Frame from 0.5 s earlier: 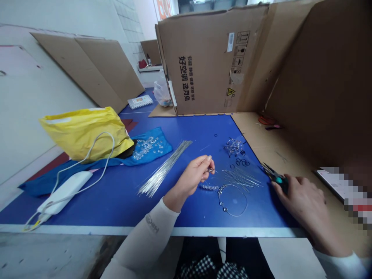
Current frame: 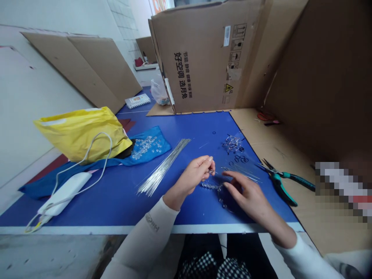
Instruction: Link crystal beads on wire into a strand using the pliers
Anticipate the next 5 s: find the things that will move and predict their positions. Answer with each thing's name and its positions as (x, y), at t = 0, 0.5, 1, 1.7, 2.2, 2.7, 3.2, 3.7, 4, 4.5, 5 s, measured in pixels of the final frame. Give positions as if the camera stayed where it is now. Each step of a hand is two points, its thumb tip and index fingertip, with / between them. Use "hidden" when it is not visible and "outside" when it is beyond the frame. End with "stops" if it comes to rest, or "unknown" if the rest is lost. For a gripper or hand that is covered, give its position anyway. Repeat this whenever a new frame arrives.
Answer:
small crystal bead wire link: (210, 170) (210, 176) (214, 177) (217, 176) (217, 174) (216, 175) (218, 176) (220, 179) (221, 178) (222, 180) (221, 177)
left hand: (213, 157)/(214, 170) (213, 170)/(210, 177) (218, 171)/(214, 176) (217, 173)/(215, 178) (217, 173)/(215, 176) (219, 170)/(216, 175) (217, 173)/(225, 166) (219, 177)/(224, 164) (218, 177)/(225, 166) (220, 178)/(225, 168) (223, 174)/(223, 170)
right hand: (229, 182)/(225, 174) (223, 181)/(215, 179) (224, 180)/(216, 180) (225, 180)/(218, 179) (222, 175)/(217, 177) (216, 177)/(214, 180) (224, 177)/(224, 179) (225, 178)/(225, 180) (224, 177)/(224, 182) (227, 179)/(226, 184) (224, 180)/(222, 183)

